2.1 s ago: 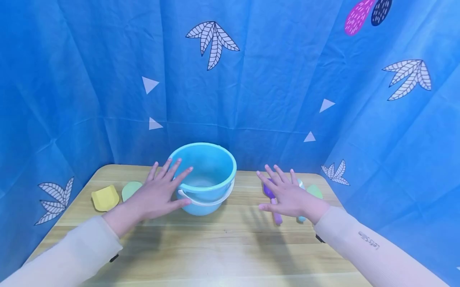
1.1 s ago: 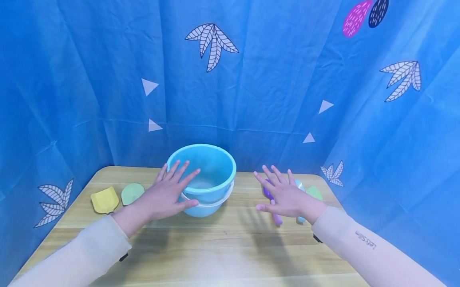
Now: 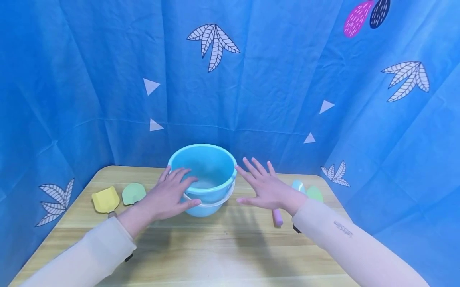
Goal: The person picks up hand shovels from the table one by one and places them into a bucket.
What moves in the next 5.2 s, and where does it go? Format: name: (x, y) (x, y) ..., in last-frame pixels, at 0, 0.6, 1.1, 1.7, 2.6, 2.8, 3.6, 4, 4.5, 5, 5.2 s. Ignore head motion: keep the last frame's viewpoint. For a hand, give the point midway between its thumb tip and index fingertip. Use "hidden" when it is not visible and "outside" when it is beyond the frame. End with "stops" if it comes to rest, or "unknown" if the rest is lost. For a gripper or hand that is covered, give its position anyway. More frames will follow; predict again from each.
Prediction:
right hand: (234, 183) (226, 183) (220, 184) (218, 186) (211, 185) (209, 186) (209, 192) stops

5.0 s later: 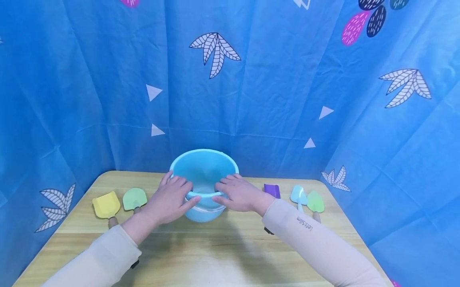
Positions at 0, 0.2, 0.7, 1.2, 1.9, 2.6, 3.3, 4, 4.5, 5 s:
light blue plastic bucket: (205, 185) (205, 185) (207, 186) (209, 186) (213, 187) (219, 188) (224, 190) (228, 191) stops
left hand: (192, 198) (192, 198) (194, 199) (195, 200) (200, 201) (206, 201) (212, 202) (216, 203) stops
right hand: (211, 197) (211, 197) (213, 198) (216, 199) (220, 201) (226, 203) (231, 204) (236, 206) stops

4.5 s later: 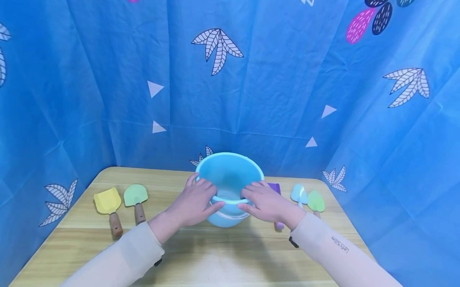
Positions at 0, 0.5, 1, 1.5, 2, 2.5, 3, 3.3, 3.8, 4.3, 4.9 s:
left hand: (217, 202) (217, 204) (217, 206) (217, 209) (217, 211) (217, 211) (214, 207) (208, 202) (194, 190) (175, 181) (161, 178)
right hand: (237, 206) (238, 208) (238, 211) (239, 214) stops

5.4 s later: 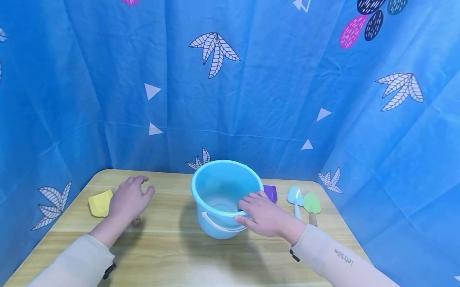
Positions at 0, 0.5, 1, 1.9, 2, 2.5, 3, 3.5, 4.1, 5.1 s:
light green rounded shovel with wooden handle: (137, 221) (137, 221) (137, 221) (134, 195) stops
left hand: (145, 183) (142, 187) (137, 196) (138, 205) (138, 206) (138, 209) (134, 210) (135, 213) stops

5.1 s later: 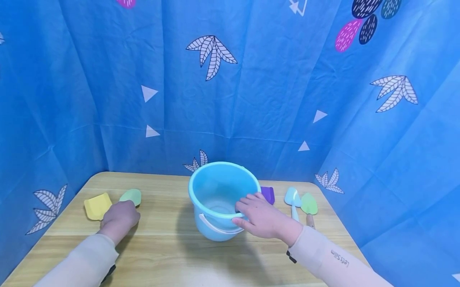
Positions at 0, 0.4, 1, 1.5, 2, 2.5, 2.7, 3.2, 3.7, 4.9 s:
light green rounded shovel with wooden handle: (130, 199) (131, 198) (132, 198) (133, 197) (133, 196) (138, 190) (140, 188) (146, 184) (153, 180) (168, 174)
left hand: (128, 216) (128, 215) (126, 212) (124, 210) (123, 207) (128, 201) (131, 200) (138, 197) (146, 190) (162, 186)

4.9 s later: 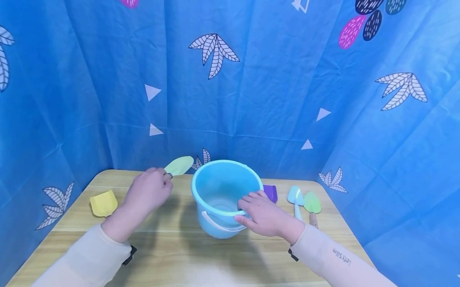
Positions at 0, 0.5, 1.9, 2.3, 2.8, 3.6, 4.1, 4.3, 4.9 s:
light green rounded shovel with wooden handle: (171, 171) (182, 174) (205, 178) (211, 179) (216, 180) (220, 183) (222, 186) (223, 188) (226, 192)
left hand: (164, 184) (174, 184) (198, 184) (204, 186) (209, 187) (210, 192) (211, 194) (212, 194) (215, 194)

